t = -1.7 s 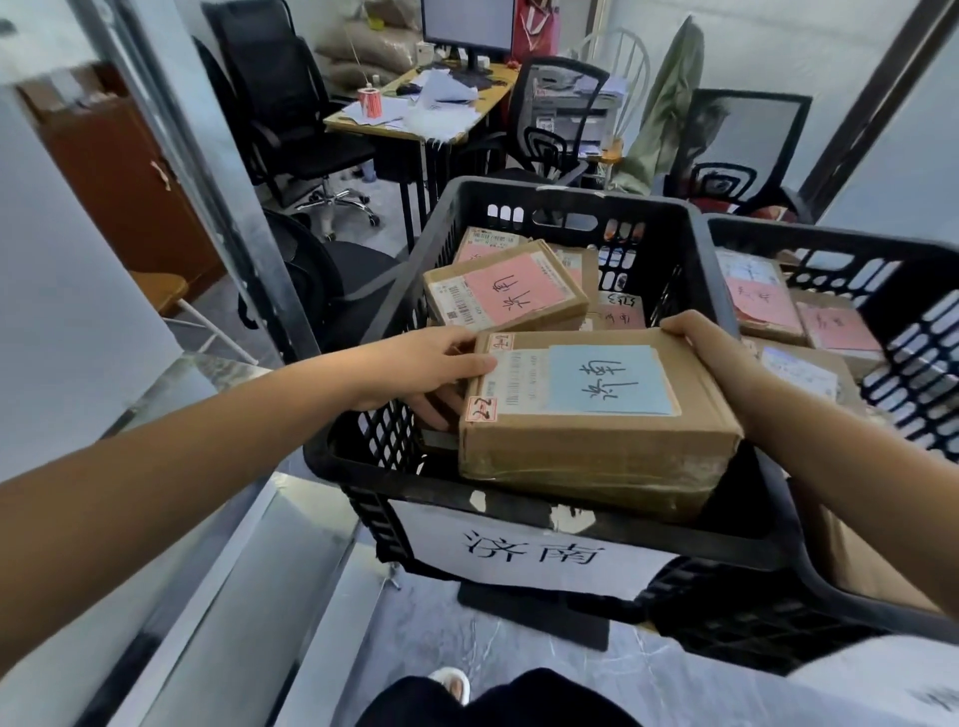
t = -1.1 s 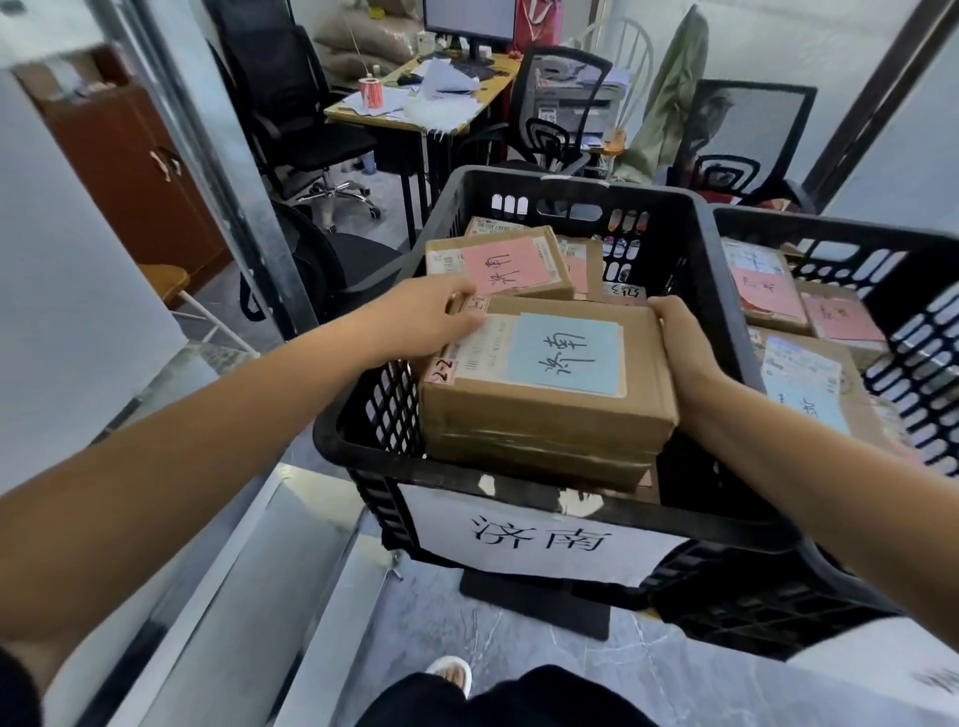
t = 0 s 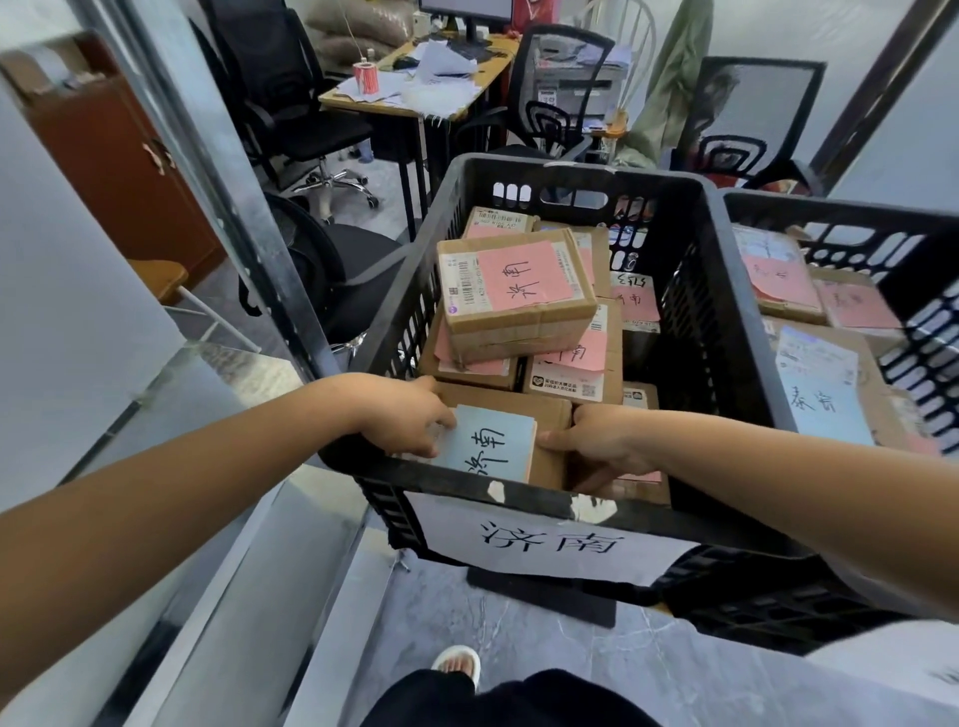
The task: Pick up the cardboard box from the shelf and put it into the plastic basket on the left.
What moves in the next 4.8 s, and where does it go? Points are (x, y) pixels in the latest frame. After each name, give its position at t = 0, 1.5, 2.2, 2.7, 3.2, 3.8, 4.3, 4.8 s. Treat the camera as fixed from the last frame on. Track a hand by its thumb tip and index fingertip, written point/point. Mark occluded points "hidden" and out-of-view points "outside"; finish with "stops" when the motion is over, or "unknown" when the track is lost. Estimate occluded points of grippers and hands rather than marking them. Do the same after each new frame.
medium cardboard box with pink note: (514, 292) (527, 216) (656, 179) (645, 207) (644, 225) (643, 249) (641, 260) (641, 260)
left hand: (442, 445)/(464, 417) (512, 240)/(486, 229) (639, 228)/(609, 180) (636, 240)/(629, 216) (638, 251)/(622, 223) (630, 279)/(617, 253) (602, 289)/(585, 281) (546, 313)/(524, 300)
right hand: (536, 439)/(539, 443) (583, 248)/(618, 222) (692, 209)/(709, 206) (675, 246)/(685, 206) (644, 243)/(672, 217) (653, 307)/(659, 273) (629, 297)/(649, 265) (562, 321)/(568, 283)

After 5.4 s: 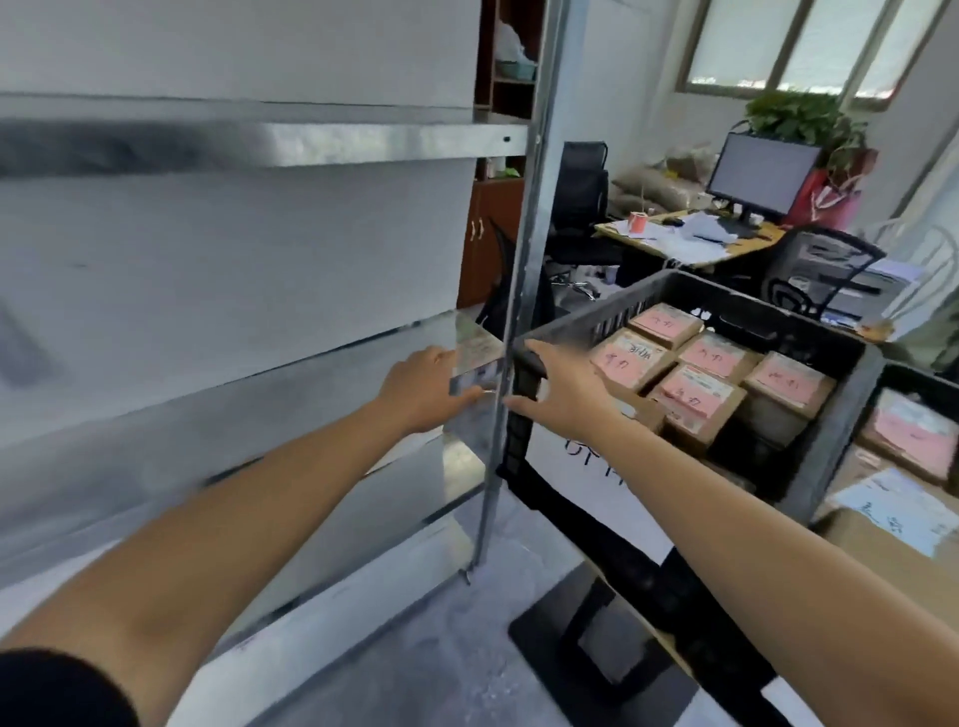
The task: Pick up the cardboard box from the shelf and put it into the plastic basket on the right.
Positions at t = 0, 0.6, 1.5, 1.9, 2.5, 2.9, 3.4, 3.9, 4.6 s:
left hand: (480, 385)/(458, 350) outside unknown
right hand: (500, 394)/(526, 337) outside unknown

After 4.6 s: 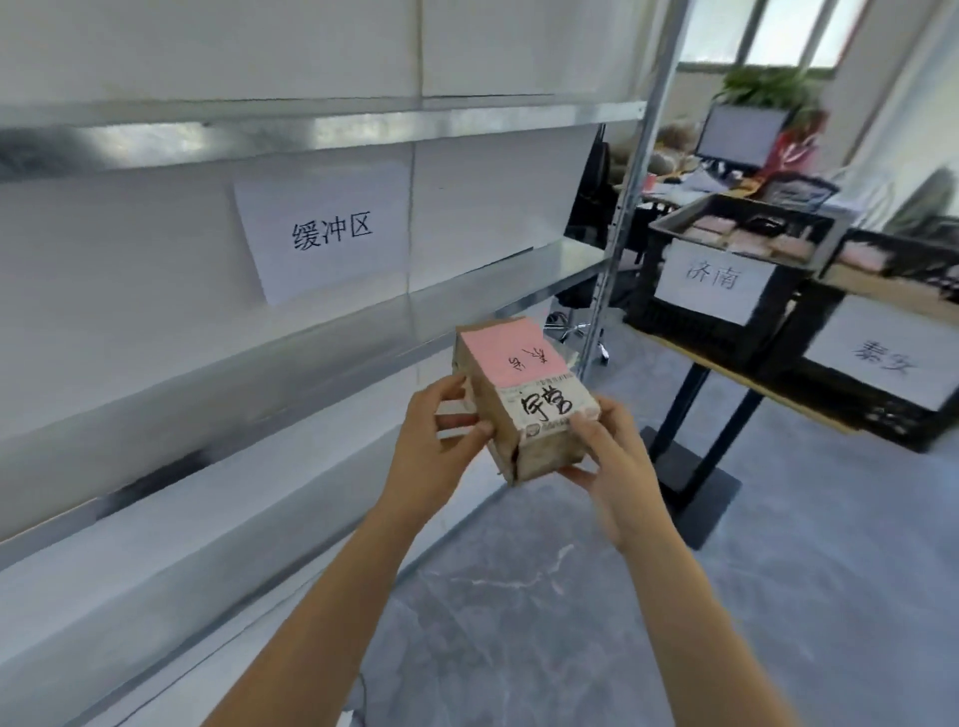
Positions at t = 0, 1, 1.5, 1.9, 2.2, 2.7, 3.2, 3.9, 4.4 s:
small narrow cardboard box with pink note and black scribble: (524, 397) (649, 279) (765, 248) (858, 224) (920, 212) (953, 270) (957, 293) outside outside
left hand: (493, 422)/(470, 374) (652, 300)/(617, 253) (752, 279)/(741, 232) (844, 254)/(840, 212) (898, 228)/(900, 200) (940, 270)/(938, 263) (942, 295)/(943, 292) (950, 307)/(957, 300) (941, 317)/(953, 312)
right hand: (563, 412)/(569, 404) (662, 278)/(711, 265) (784, 245)/(805, 236) (867, 229)/(891, 217) (935, 220)/(958, 201) outside (958, 299)/outside (956, 316)/outside (953, 330)/outside

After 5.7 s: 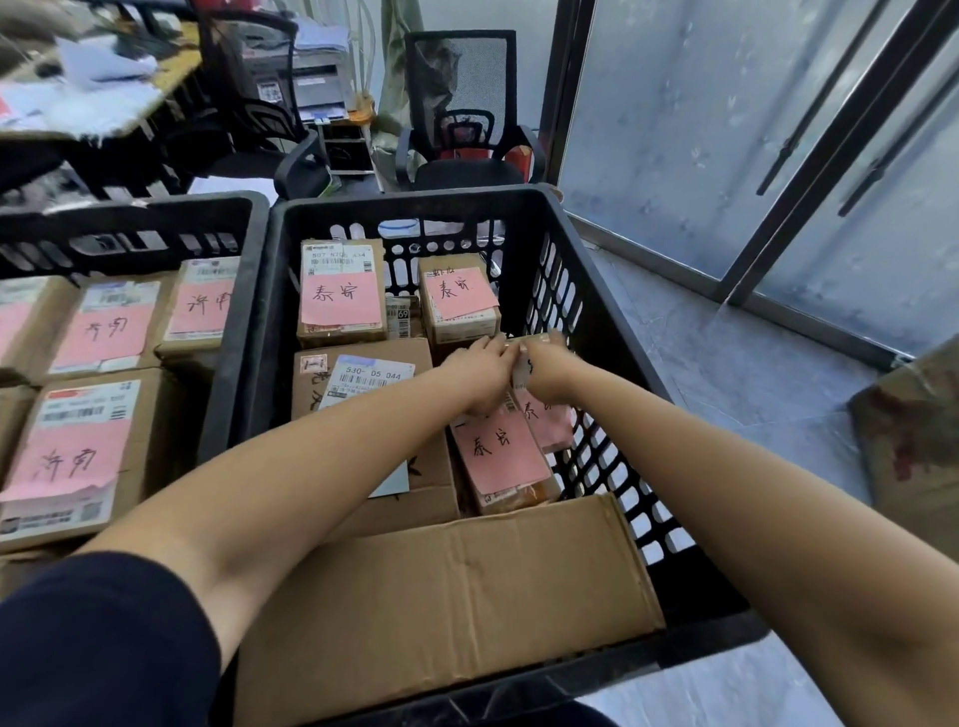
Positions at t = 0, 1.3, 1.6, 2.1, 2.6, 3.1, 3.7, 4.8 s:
small narrow cardboard box with pink note and black scribble: (545, 402) (548, 416) (574, 435) (574, 435) hidden hidden hidden hidden
left hand: (499, 383)/(514, 332) (520, 426)/(505, 377) (485, 437)/(443, 382) outside unknown
right hand: (526, 377)/(525, 345) (536, 424)/(535, 360) (518, 403)/(510, 319) outside unknown

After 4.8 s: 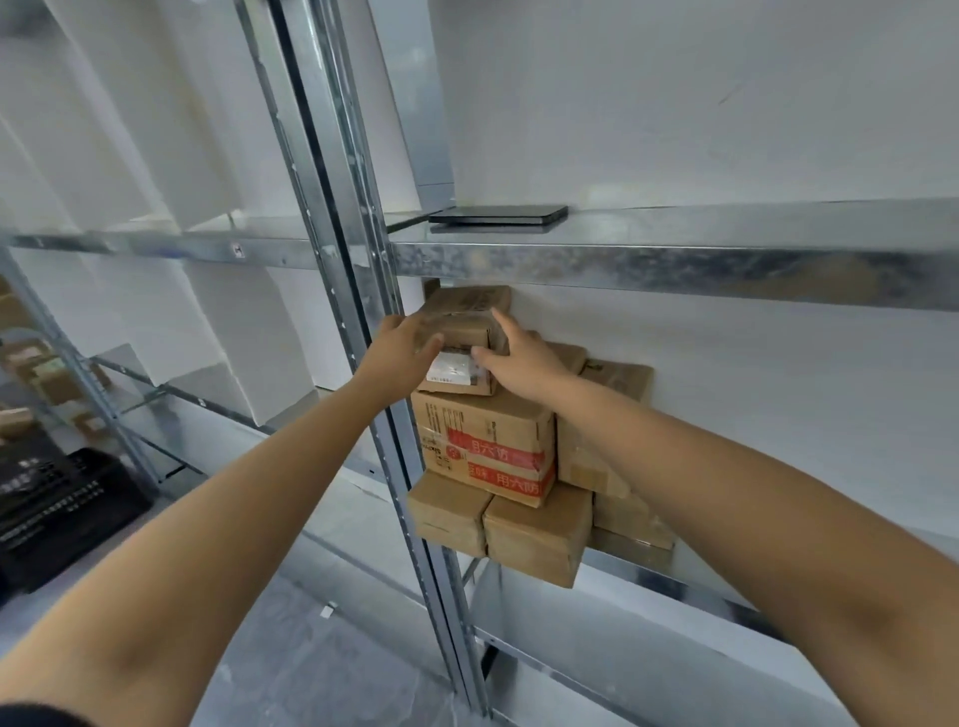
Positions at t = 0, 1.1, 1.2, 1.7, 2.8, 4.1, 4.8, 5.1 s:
cardboard box with printed Chinese text and pink note: (462, 337) (558, 387) (607, 399) outside hidden hidden hidden hidden
left hand: (440, 331)/(424, 310) (541, 391)/(515, 349) (597, 416)/(557, 347) outside unknown
right hand: (466, 345)/(491, 302) (579, 398)/(602, 363) (629, 421)/(665, 380) outside unknown

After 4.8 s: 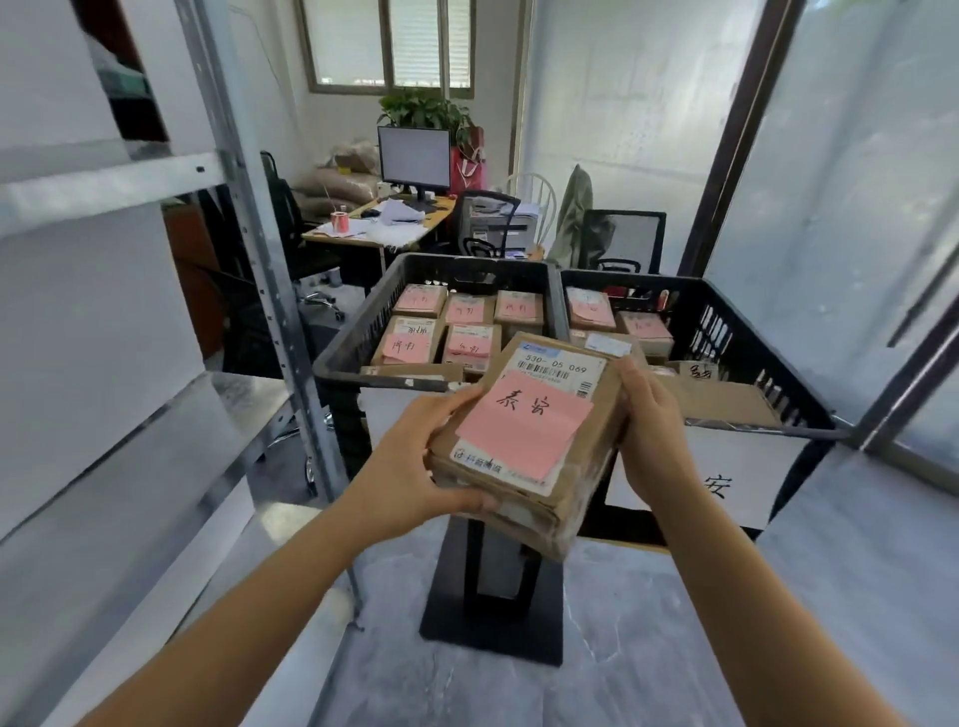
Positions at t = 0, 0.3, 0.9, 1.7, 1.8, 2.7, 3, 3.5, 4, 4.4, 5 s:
cardboard box with printed Chinese text and pink note: (530, 438) (587, 328) (697, 294) (680, 376) (684, 379) (678, 369) (682, 374) (682, 374) hidden hidden hidden
left hand: (506, 507)/(486, 380) (571, 365)/(555, 288) (703, 277)/(656, 260) (686, 370)/(676, 349) (688, 374)/(679, 346) (691, 371)/(674, 345) (688, 369)/(667, 338) (652, 358)/(625, 326) (454, 575)/(383, 520) unknown
right hand: (614, 355)/(586, 365) (643, 278)/(666, 253) (732, 268)/(735, 259) (708, 363)/(704, 349) (706, 370)/(705, 340) (709, 368)/(696, 340) (707, 374)/(696, 338) (672, 354)/(662, 310) (461, 554)/(417, 459) outside unknown

